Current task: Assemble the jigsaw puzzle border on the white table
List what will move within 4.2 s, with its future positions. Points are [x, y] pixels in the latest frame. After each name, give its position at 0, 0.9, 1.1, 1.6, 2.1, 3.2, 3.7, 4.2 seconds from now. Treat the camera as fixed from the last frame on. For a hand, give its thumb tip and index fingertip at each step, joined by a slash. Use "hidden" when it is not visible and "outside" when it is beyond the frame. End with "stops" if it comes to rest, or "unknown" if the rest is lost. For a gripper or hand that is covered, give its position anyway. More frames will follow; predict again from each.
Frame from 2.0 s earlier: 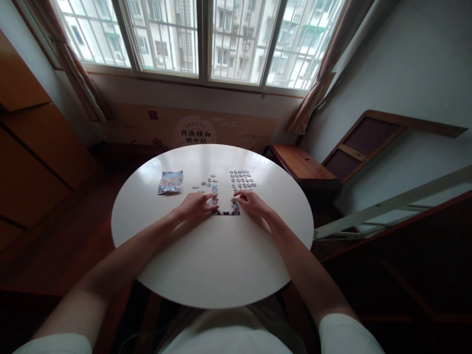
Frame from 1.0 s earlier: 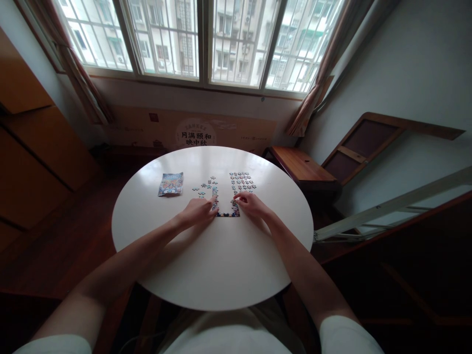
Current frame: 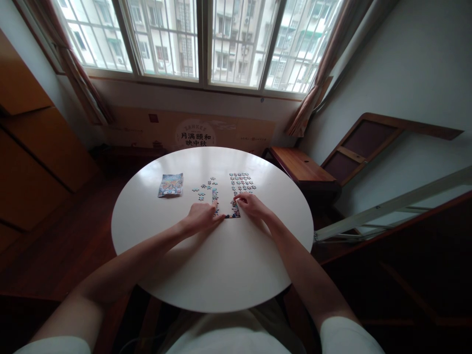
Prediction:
left hand: [224, 215]/[216, 202] [223, 211]/[211, 202] [223, 212]/[211, 202] [222, 209]/[212, 197] [221, 209]/[213, 200] [213, 195]/[209, 187] [210, 192]/[206, 189] [211, 191]/[207, 190]

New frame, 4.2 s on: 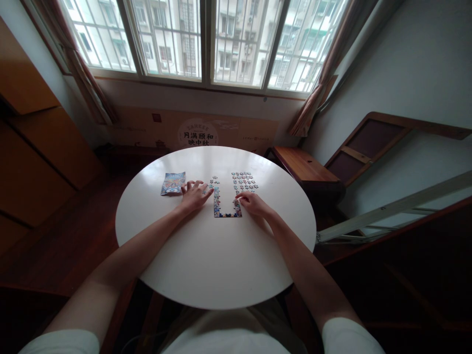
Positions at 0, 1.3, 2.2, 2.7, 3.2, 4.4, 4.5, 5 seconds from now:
small jigsaw puzzle piece: hidden hidden hidden [211, 190] [214, 190] [235, 194] stops
left hand: [213, 190]/[209, 189] [211, 191]/[209, 191] [211, 192]/[209, 190] [212, 193]/[211, 190] [214, 191]/[212, 189] [222, 205]/[225, 197] [223, 206]/[225, 198] [231, 219]/[237, 207]

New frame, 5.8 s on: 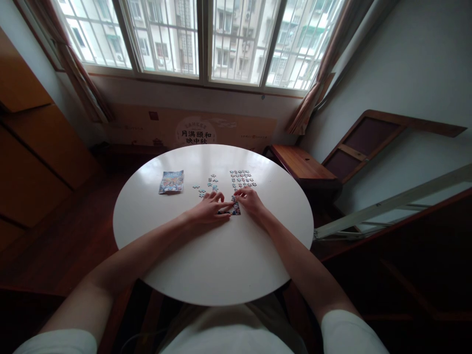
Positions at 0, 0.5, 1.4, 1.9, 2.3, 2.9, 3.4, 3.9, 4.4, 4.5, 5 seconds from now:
left hand: [230, 217]/[235, 206] [230, 216]/[234, 205] [219, 202]/[219, 200] stops

